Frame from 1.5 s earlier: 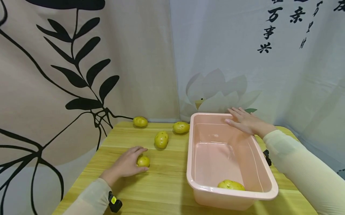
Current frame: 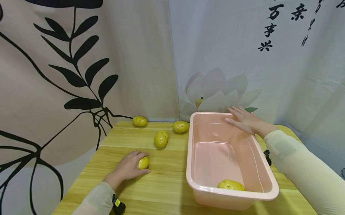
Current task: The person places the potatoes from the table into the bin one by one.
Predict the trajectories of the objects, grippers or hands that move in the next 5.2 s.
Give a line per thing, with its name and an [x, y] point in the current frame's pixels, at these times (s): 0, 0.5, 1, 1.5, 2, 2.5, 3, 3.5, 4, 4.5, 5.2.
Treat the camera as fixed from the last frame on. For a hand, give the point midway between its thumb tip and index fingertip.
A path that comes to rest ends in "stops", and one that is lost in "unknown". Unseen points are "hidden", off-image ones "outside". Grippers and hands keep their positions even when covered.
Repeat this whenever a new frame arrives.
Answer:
yellow potato: [142, 163] [142, 163] [142, 162] [144, 159] [151, 157] [158, 156] [163, 153] [170, 148] [180, 143] [198, 142] [217, 147]
left hand: [147, 162] [146, 163] [146, 161] [148, 158] [155, 155] [163, 156] [169, 152] [176, 149] [188, 144] [206, 145] [223, 151]

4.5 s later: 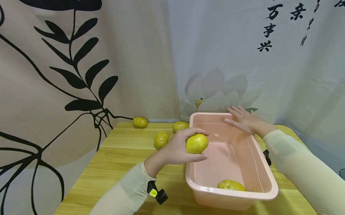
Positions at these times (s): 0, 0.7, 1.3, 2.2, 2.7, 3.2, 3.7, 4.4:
yellow potato: [197, 143] [216, 148] [228, 160] [227, 169] [219, 177] [204, 181] stops
left hand: [205, 146] [222, 152] [231, 166] [230, 177] [228, 180] [228, 178] [231, 175] [235, 169]

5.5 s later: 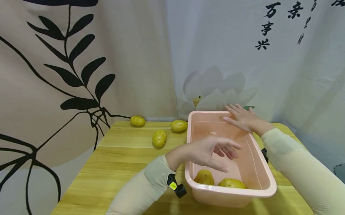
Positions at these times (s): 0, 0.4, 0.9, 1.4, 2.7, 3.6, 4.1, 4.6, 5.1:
left hand: [230, 159] [219, 154] [187, 140] [173, 138] [165, 131] [165, 132] [165, 134] stops

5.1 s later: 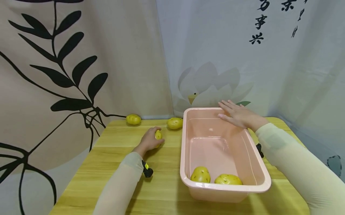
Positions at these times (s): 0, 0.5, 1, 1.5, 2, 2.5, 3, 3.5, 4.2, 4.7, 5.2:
yellow potato: [158, 135] [158, 140] [158, 148] [158, 148] [160, 147] [159, 147] [157, 147] [156, 144] stops
left hand: [160, 134] [160, 139] [161, 146] [160, 147] [162, 146] [161, 146] [158, 145] [156, 144] [159, 139] [158, 135] [159, 133]

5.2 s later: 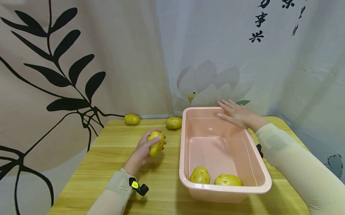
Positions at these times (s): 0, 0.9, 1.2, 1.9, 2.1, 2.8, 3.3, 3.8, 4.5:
yellow potato: [156, 143] [158, 140] [159, 137] [172, 132] [176, 132] [199, 134] [213, 142] [215, 148] [214, 154]
left hand: [158, 133] [159, 129] [160, 126] [175, 123] [180, 124] [207, 129] [221, 143] [223, 153] [222, 158]

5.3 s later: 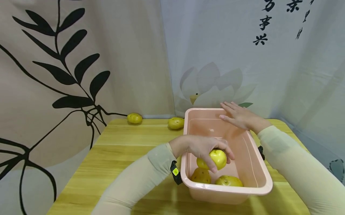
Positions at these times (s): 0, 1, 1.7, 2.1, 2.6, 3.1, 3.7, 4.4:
yellow potato: [213, 160] [214, 179] stops
left hand: [222, 165] [220, 167] [222, 163] [223, 159] [223, 152] [221, 147] [213, 144] [180, 126]

